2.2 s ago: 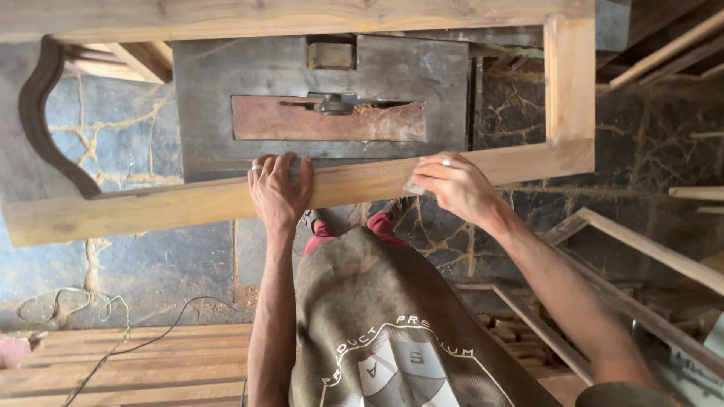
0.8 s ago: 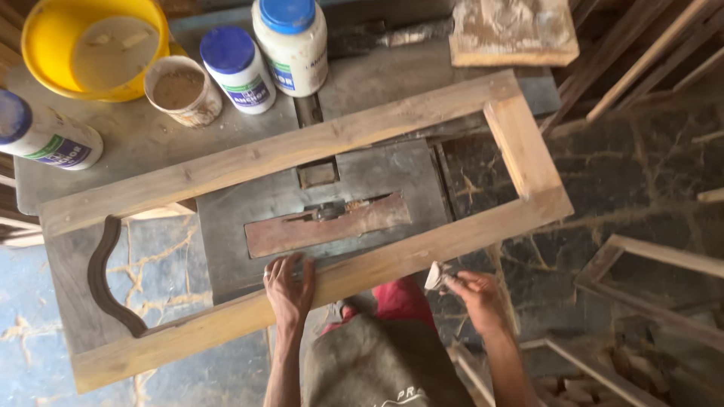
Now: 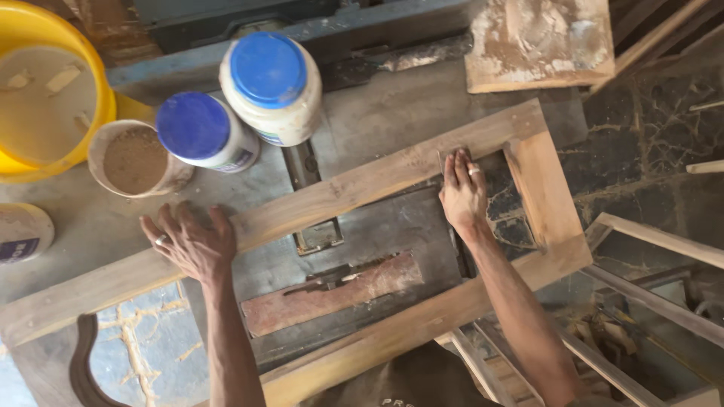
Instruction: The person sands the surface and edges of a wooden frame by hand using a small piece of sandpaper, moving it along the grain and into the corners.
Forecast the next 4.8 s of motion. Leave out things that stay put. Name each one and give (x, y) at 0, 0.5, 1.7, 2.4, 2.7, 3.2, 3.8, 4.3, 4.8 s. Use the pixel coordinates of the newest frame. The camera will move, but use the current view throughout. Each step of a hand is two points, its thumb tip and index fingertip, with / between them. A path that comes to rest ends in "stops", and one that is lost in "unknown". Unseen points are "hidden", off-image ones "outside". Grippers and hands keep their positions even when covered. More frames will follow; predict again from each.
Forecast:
small flat metal putty scraper: (451, 161) (449, 179) (425, 174) (433, 174) (423, 190) (422, 168) (438, 157) (417, 201) (405, 249)
left hand: (217, 212)/(184, 208) (216, 203)/(186, 200) (222, 217)/(190, 213) (224, 222)/(194, 216) (225, 221)/(198, 215) (227, 223)/(198, 215) (226, 220)/(196, 215) (225, 223)/(196, 221) (222, 223)/(194, 224)
right hand: (446, 182)/(453, 156) (450, 184)/(455, 178) (428, 189)/(425, 171) (439, 180)/(435, 176) (436, 195)/(430, 192) (436, 178)/(421, 163) (442, 162)/(441, 157) (432, 199)/(435, 198) (411, 254)/(407, 255)

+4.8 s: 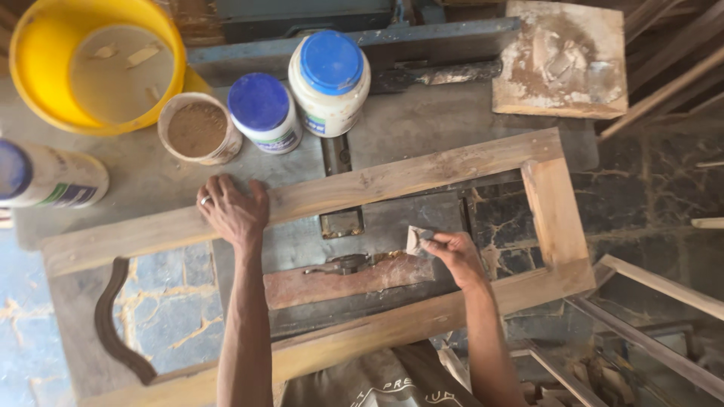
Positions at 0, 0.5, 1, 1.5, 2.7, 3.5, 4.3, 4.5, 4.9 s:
small flat metal putty scraper: (419, 240) (386, 218) (389, 178) (373, 205) (366, 219) (598, 269) (436, 139) (381, 156) (373, 169)
left hand: (252, 182)/(226, 178) (255, 182)/(231, 179) (255, 180)/(231, 178) (254, 177)/(229, 172) (244, 177)/(230, 168) (258, 168)/(233, 166) (316, 214)/(270, 223) (321, 214)/(274, 224) (322, 219)/(279, 235)
right hand: (423, 245)/(419, 246) (395, 221)/(396, 225) (389, 192)/(389, 174) (368, 214)/(368, 199) (369, 224)/(374, 221) (602, 281)/(598, 272) (447, 145)/(436, 137) (404, 152)/(397, 156) (384, 154)/(376, 172)

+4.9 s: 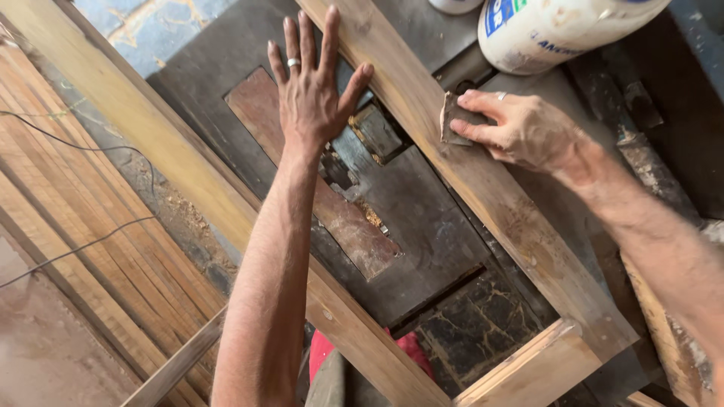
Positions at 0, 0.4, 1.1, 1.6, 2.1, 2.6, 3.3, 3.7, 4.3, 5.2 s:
small flat metal putty scraper: (457, 120) (477, 136) (450, 125) (499, 180) outside outside (333, 7) outside outside outside
left hand: (370, 72)/(330, 18) (376, 72)/(337, 17) (379, 74)/(341, 29) (387, 57)/outside (386, 80)/(325, 11) (330, 85)/(292, 16) outside outside outside outside
right hand: (481, 128)/(455, 124) (498, 143)/(478, 136) (479, 130)/(452, 116) (522, 188)/(491, 175) outside outside (342, 36)/(351, 16) outside outside (416, 29)/outside

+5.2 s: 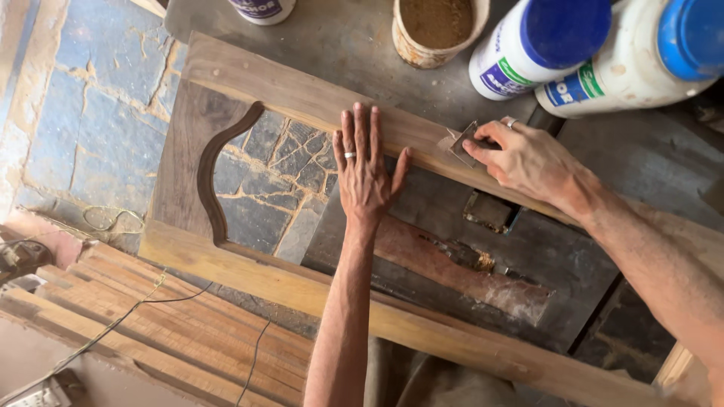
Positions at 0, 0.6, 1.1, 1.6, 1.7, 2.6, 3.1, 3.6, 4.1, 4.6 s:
small flat metal putty scraper: (467, 145) (484, 149) (470, 139) (465, 136) (473, 135) (472, 149) (500, 159) (484, 141) (431, 144) (451, 100)
left hand: (406, 148)/(370, 108) (404, 146)/(365, 107) (410, 143)/(374, 107) (401, 140)/(373, 107) (402, 140)/(375, 106) (401, 141)/(376, 109) (402, 138)/(376, 103) (396, 143)/(371, 107) (396, 133)/(380, 91) (391, 133)/(373, 77)
right hand: (488, 165)/(468, 146) (488, 158)/(495, 150) (498, 122)/(481, 128) (496, 133)/(463, 125) (496, 132)/(468, 126) (497, 146)/(471, 142) (528, 160)/(502, 155) (495, 156)/(489, 146) (436, 164)/(439, 140) (449, 111)/(452, 113)

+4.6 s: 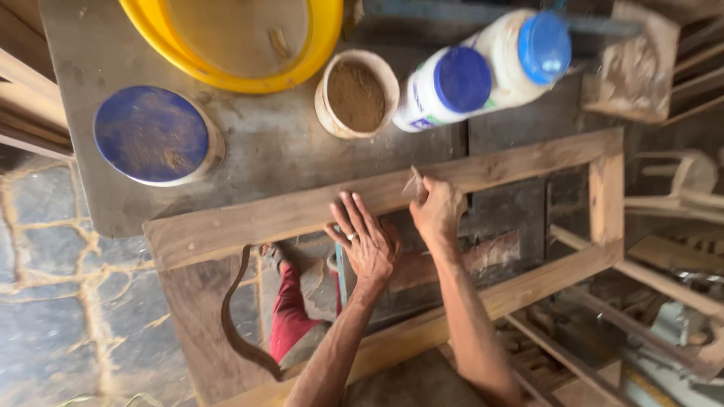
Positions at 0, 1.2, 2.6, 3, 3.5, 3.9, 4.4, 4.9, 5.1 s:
small flat metal putty scraper: (417, 181) (558, 337) (320, 222) (313, 218) (317, 217) (307, 206) (290, 205) (237, 273) (185, 248)
left hand: (386, 221)/(353, 196) (360, 333)/(329, 310) (121, 262)/(89, 218) (97, 257)/(116, 201) (77, 234)/(101, 187) (78, 212)/(96, 183) (88, 211)/(103, 187) (106, 227)/(113, 200) (113, 218)/(113, 197)
right hand: (422, 189)/(424, 189) (561, 342)/(560, 332) (323, 236)/(324, 226) (307, 245)/(309, 218) (305, 221)/(311, 221) (302, 213)/(306, 204) (290, 226)/(287, 204) (232, 285)/(244, 270) (194, 272)/(190, 244)

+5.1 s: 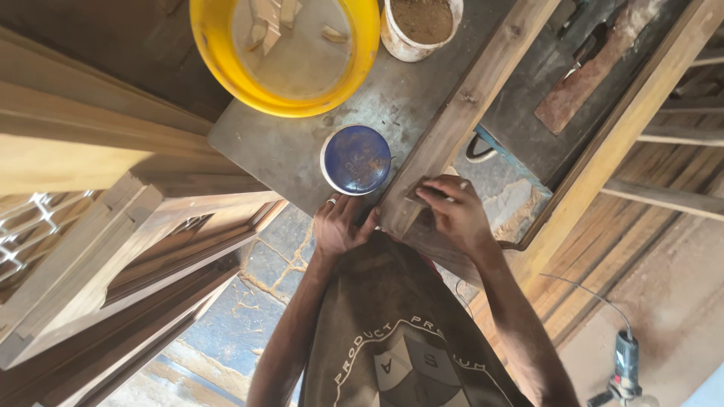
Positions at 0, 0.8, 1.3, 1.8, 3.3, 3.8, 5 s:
small flat metal putty scraper: (420, 193) (428, 197) (403, 195) (424, 230) (434, 198) (412, 185) (397, 182)
left hand: (376, 208)/(364, 199) (382, 201)/(365, 198) (378, 200)/(362, 200) (367, 208)/(361, 203) (335, 233)/(335, 235) (443, 236)/(433, 239) (442, 231)/(432, 231)
right hand: (436, 202)/(422, 189) (435, 207)/(419, 193) (421, 209)/(406, 188) (431, 238)/(426, 225) (447, 204)/(439, 194) (423, 197)/(405, 188) (418, 174)/(400, 175)

